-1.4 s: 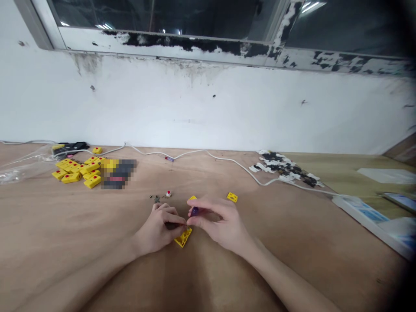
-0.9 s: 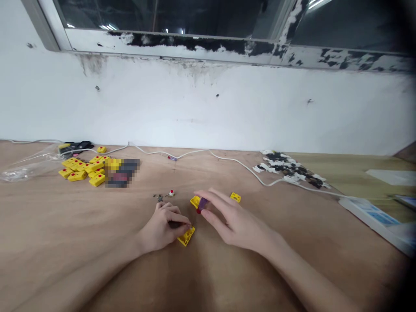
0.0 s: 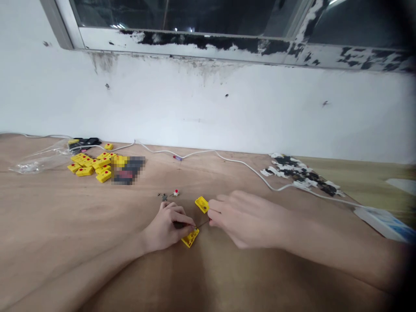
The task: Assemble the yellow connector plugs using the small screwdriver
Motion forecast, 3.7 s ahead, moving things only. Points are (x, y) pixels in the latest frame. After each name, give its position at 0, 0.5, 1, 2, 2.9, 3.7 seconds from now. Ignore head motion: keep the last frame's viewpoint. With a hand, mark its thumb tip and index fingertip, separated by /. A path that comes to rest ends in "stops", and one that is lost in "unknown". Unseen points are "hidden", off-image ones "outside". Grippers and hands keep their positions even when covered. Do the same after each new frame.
small purple and red screwdriver: (206, 222) (202, 221) (197, 223) (201, 225) (203, 221) (202, 214)
left hand: (194, 228)/(196, 230) (195, 228)/(196, 231) (195, 228)/(196, 231) (193, 230)/(199, 231) (196, 231)/(198, 233) (187, 254)/(197, 225)
right hand: (216, 221)/(220, 224) (215, 219)/(218, 220) (213, 226)/(216, 226) (219, 225)/(217, 229) (225, 216)/(204, 223) (216, 223)/(213, 221)

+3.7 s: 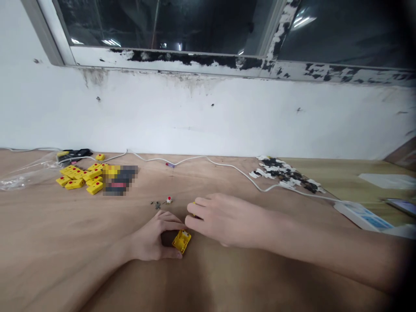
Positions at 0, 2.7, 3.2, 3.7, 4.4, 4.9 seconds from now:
yellow plug housing base: (182, 241) (182, 242) (182, 242) (183, 240) (200, 227) (208, 218)
small purple and red screwdriver: (194, 218) (194, 230) (199, 216) (203, 202) (215, 201) (219, 205)
larger yellow plug cover: (194, 208) (194, 208) (194, 208) (194, 208) (194, 208) (198, 190)
left hand: (181, 261)/(191, 231) (183, 262)/(191, 235) (184, 263)/(191, 238) (175, 252)/(193, 222) (196, 233)/(200, 215) (209, 227)/(208, 197)
right hand: (207, 226)/(204, 225) (202, 225)/(203, 233) (205, 236)/(206, 247) (206, 205)/(210, 212) (220, 202)/(213, 196) (232, 201)/(226, 193)

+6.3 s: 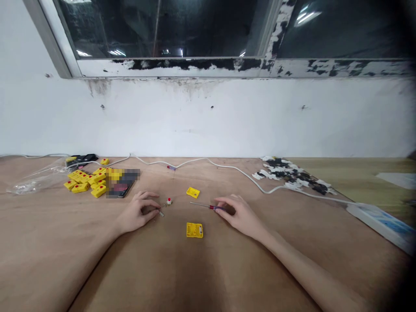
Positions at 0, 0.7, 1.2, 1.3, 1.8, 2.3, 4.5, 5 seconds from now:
small purple and red screwdriver: (212, 207) (211, 210) (212, 208) (212, 208) (212, 208) (210, 213) (203, 212) (203, 212)
white switch with red button: (169, 201) (169, 201) (169, 201) (169, 201) (169, 201) (169, 201) (176, 219) (176, 218)
left hand: (158, 211)/(160, 210) (153, 196)/(152, 199) (151, 197)/(152, 192) (150, 197)/(152, 193) (149, 199)/(153, 198) (152, 196)/(151, 199) (178, 224)/(179, 216) (176, 222)/(181, 218)

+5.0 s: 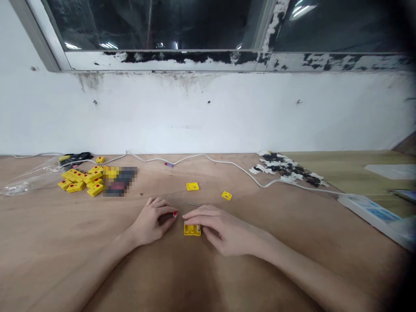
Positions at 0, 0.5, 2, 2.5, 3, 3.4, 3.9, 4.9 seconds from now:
white switch with red button: (175, 214) (178, 218) (203, 221) (200, 222) (198, 223) (204, 218) stops
left hand: (175, 218)/(180, 214) (179, 222)/(181, 217) (184, 228)/(198, 221) (189, 237)/(195, 225) (185, 235)/(189, 214) (142, 204)/(149, 202) (140, 194)/(143, 191) (174, 223)/(178, 222)
right hand: (206, 226)/(184, 224) (194, 243)/(182, 216) (206, 224)/(198, 221) (202, 224)/(197, 220) (200, 225)/(196, 224) (205, 219)/(202, 218) (217, 211)/(215, 210) (213, 201)/(212, 199)

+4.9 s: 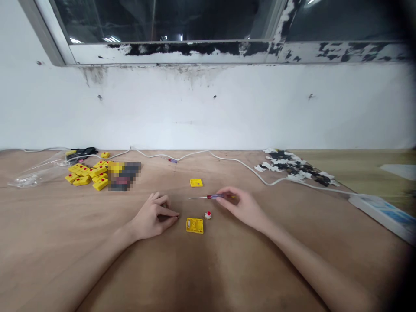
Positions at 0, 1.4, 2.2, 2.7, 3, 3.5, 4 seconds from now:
small purple and red screwdriver: (210, 197) (183, 195) (176, 203) (185, 184) (187, 176) (184, 182) (194, 173)
tiny metal spring: (179, 215) (178, 216) (179, 217) (173, 200) (165, 192) (159, 193) hidden
left hand: (177, 218)/(182, 217) (177, 219)/(179, 219) (179, 219)/(179, 222) (172, 202)/(176, 204) (167, 193)/(167, 190) (159, 188)/(159, 201) (161, 186)/(162, 196)
right hand: (217, 198)/(216, 196) (179, 198)/(175, 193) (176, 203)/(169, 209) (185, 181)/(186, 180) (191, 172)/(192, 169) (189, 178)/(190, 176) (204, 168)/(195, 161)

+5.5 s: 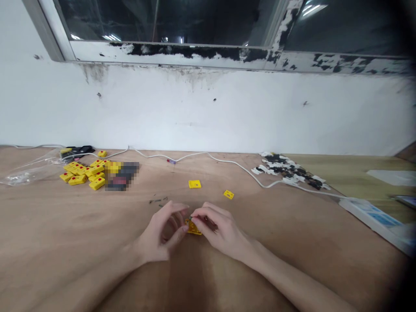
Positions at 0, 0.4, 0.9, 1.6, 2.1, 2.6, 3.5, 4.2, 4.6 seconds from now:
small purple and red screwdriver: (209, 223) (210, 222) (213, 217) (216, 211) (218, 220) (217, 219) (214, 222) (210, 223) (212, 217)
white switch with red button: hidden hidden hidden (207, 212) (197, 215) (196, 217) (198, 223) stops
left hand: (188, 227)/(191, 213) (187, 223)/(192, 220) (194, 221)/(191, 233) (186, 213)/(187, 209) (188, 217)/(188, 216) (195, 222)/(193, 220) (193, 225)/(195, 227) (190, 229)/(197, 231) (192, 231)/(199, 233)
right hand: (196, 220)/(193, 222) (196, 218)/(194, 223) (199, 223)/(196, 225) (207, 214)/(203, 214) (197, 219)/(193, 213) (196, 220)/(192, 219) (197, 223)/(194, 224) (195, 224)/(194, 228) (198, 223)/(193, 221)

